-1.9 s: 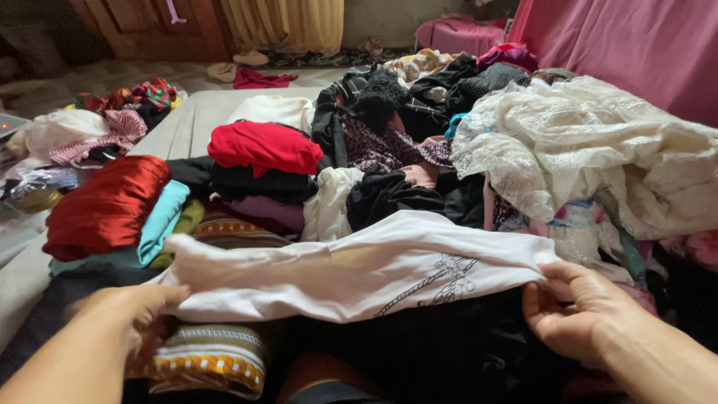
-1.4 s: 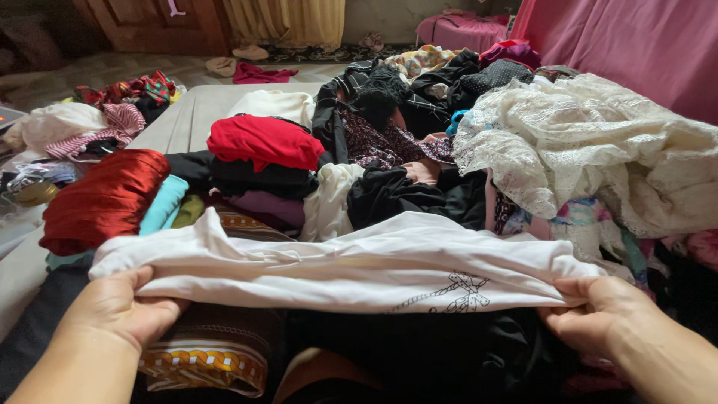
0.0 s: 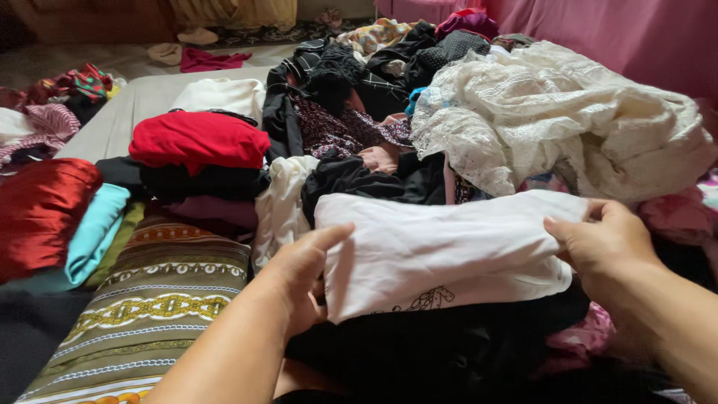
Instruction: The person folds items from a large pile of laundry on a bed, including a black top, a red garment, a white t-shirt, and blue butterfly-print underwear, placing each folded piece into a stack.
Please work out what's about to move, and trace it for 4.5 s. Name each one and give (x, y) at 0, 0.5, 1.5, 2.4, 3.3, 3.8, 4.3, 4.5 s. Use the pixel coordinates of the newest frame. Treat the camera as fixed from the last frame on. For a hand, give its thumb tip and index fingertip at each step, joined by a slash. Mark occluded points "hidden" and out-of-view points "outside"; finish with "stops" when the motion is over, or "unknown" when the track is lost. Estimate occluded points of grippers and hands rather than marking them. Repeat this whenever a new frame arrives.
white t-shirt with black print: (449, 252) (439, 248) (418, 261) (405, 270) (326, 181) (305, 191) (262, 229) (204, 241)
left hand: (349, 227)/(353, 243) (372, 234)/(379, 228) (328, 240)/(357, 241) (352, 234)/(380, 237) (292, 170)/(339, 142) (249, 168)/(289, 153) (237, 181)/(282, 184) (204, 235)/(239, 236)
right hand: (551, 223)/(565, 218) (520, 244)/(515, 273) (527, 224)/(535, 202) (452, 270)/(445, 252) (389, 160)/(365, 158) (371, 163)/(344, 175) (296, 191)/(285, 216) (248, 219)/(238, 250)

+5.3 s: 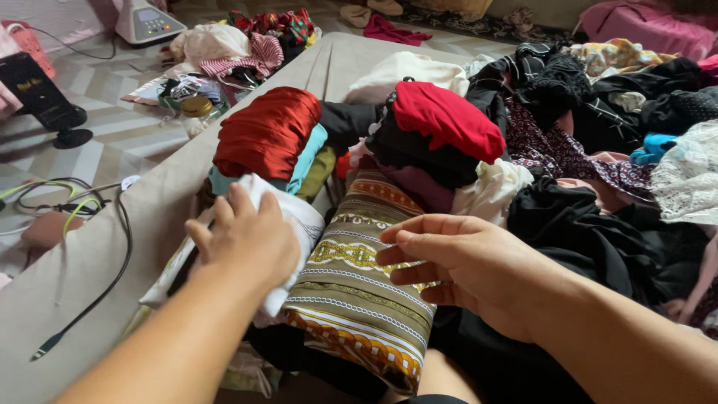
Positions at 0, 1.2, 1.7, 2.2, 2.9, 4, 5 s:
white t-shirt with black print: (280, 230) (265, 260) (245, 261) (245, 268) (253, 258) hidden hidden
cream lace garment: (690, 174) (690, 174) (690, 174) (690, 174) (690, 174) (690, 174) outside
left hand: (285, 228)/(263, 200) (298, 250)/(224, 175) (260, 244)/(267, 269) (267, 255)/(255, 282) (278, 203)/(205, 186) (607, 238)/(606, 209) (625, 109)/(641, 133)
right hand: (398, 232)/(382, 241) (422, 241)/(409, 250) (421, 245)/(408, 253) (416, 254)/(405, 264) (429, 249)/(419, 255) (662, 269)/(642, 252) outside

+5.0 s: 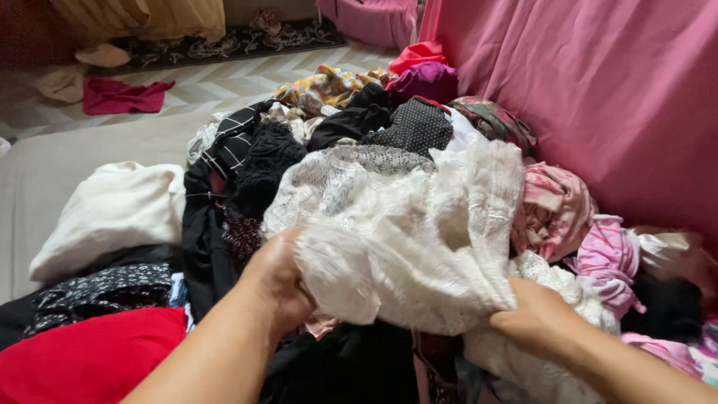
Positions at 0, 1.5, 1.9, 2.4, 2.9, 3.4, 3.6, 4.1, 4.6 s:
cream lace garment: (415, 241) (300, 280) (294, 268) (221, 288) stops
blue butterfly-print underwear: (389, 197) (389, 197) (400, 198) (352, 231) (396, 241) (418, 183) (448, 171) (408, 183) (420, 165)
left hand: (323, 222)/(355, 229) (346, 310)/(336, 295) (354, 317)/(340, 289) (333, 239)/(362, 256) (369, 253)/(396, 224) (350, 186)/(326, 131) (359, 181)/(310, 105) (300, 90)/(335, 100) (353, 182)/(372, 145)
right hand: (499, 311)/(484, 286) (448, 259)/(426, 233) (447, 247)/(430, 230) (368, 290)/(356, 285) (432, 160)/(389, 183) (401, 163)/(365, 94) (434, 141)/(398, 85) (471, 73)/(444, 101) (502, 12)/(462, 19)

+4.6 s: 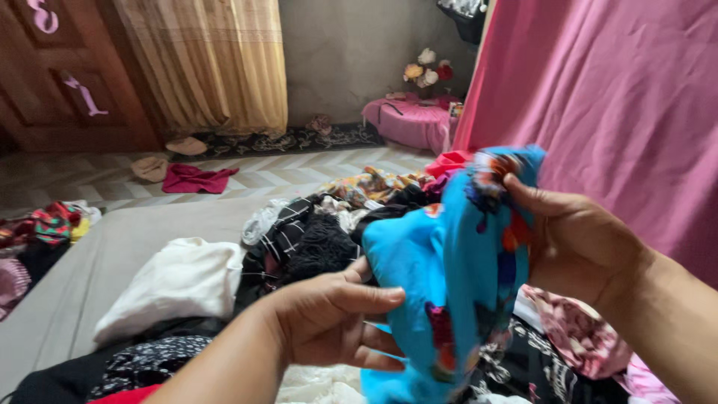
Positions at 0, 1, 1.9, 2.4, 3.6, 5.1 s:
blue butterfly-print underwear: (454, 281) (421, 280) (399, 289) (404, 365) (427, 341) (438, 195)
left hand: (399, 294)/(415, 259) (315, 220)/(318, 202) (328, 267)/(327, 279) (309, 368)/(314, 348) (330, 333)/(327, 336) (371, 187)/(419, 181)
right hand: (518, 174)/(488, 173) (552, 188)/(534, 179) (518, 291)/(502, 279) outside/(475, 400) (530, 335)/(512, 324) (512, 184)/(468, 187)

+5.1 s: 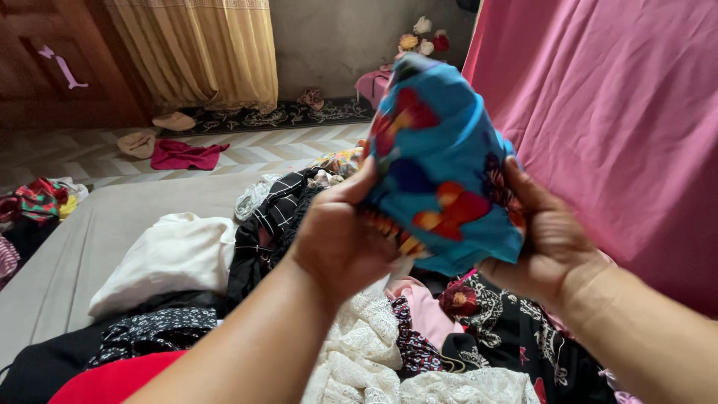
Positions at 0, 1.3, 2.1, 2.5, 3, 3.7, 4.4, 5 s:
blue butterfly-print underwear: (440, 168) (446, 244) (419, 201) (412, 183) (394, 232) (282, 266) (236, 290) (207, 283)
left hand: (371, 158)/(421, 152) (426, 229)/(433, 202) (418, 176)/(394, 153) (410, 161)/(357, 129) (361, 196)/(404, 203) (289, 277)/(295, 264) (199, 291)/(220, 263) (123, 296)/(190, 260)
right hand: (520, 155)/(472, 160) (478, 172)/(442, 203) (438, 160)/(431, 155) (481, 123)/(445, 119) (449, 155)/(402, 184) (365, 242)/(362, 281) (278, 258)/(285, 294) (276, 243)/(238, 283)

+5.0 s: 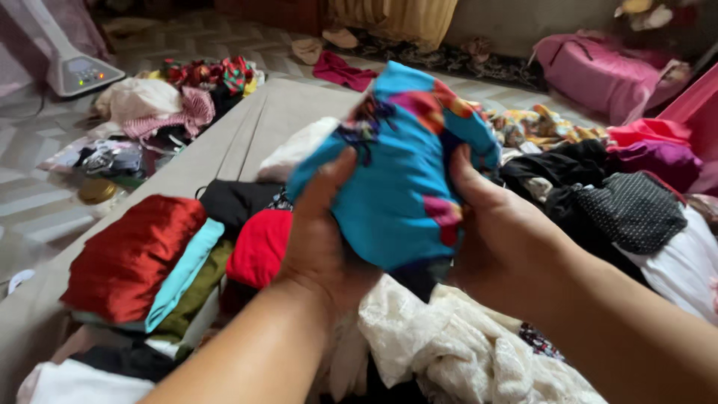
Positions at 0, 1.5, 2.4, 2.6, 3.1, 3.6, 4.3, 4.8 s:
blue butterfly-print underwear: (398, 174) (294, 222) (262, 156) (257, 184) (270, 190) (269, 185) (281, 186) (281, 186)
dark purple patterned garment: (538, 342) (538, 342) (538, 342) (538, 342) (538, 342) (538, 342) (538, 342) (574, 280)
left hand: (353, 152)/(394, 147) (267, 199)/(304, 187) (252, 154)/(261, 166) (246, 173)/(244, 184) (275, 194)/(227, 180) (282, 232)/(257, 185) (463, 249)/(465, 231) (568, 296)/(557, 265)
right hand: (463, 163)/(414, 186) (343, 188)/(326, 193) (269, 217)/(269, 194) (285, 213)/(280, 194) (292, 201)/(286, 184) (298, 202)/(297, 186) (550, 306)/(557, 276) (585, 311)/(594, 273)

